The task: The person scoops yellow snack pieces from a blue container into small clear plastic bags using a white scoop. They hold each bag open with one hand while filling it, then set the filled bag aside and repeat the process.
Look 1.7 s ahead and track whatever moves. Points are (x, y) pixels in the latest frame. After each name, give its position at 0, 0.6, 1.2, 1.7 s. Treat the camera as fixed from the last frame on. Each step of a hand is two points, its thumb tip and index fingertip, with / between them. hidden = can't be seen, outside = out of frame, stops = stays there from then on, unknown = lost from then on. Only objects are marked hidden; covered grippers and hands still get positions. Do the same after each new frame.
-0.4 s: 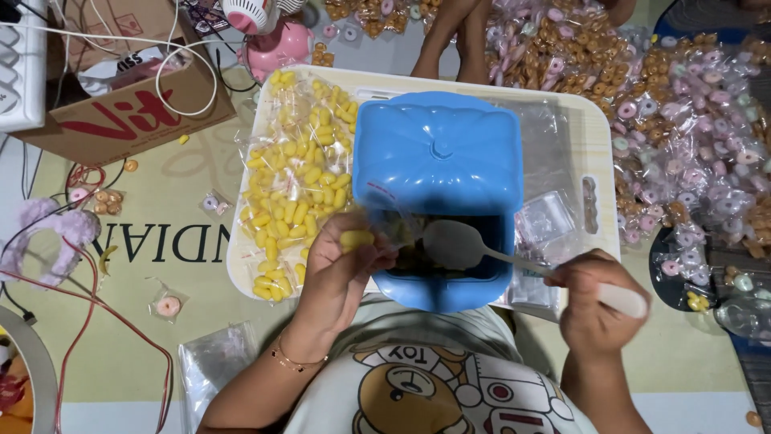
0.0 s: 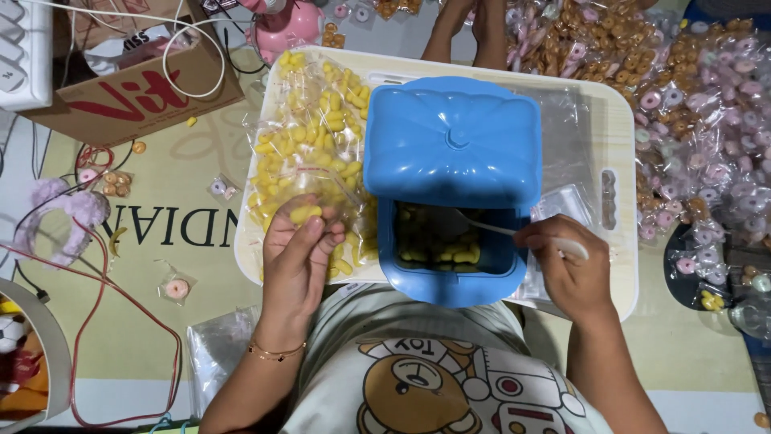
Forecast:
white plastic spoon: (512, 233) (523, 229) (579, 193) (569, 218)
small clear plastic bag with yellow snack: (314, 201) (330, 202) (393, 195) (402, 194)
yellow snack piece: hidden (436, 241) (425, 163) (400, 180)
left hand: (318, 221)/(313, 200) (337, 223)/(330, 199) (395, 216)/(397, 178) (407, 212)/(411, 196)
right hand: (535, 225)/(522, 242) (591, 200)/(568, 220) (743, 222)/(674, 238) (697, 290)/(640, 266)

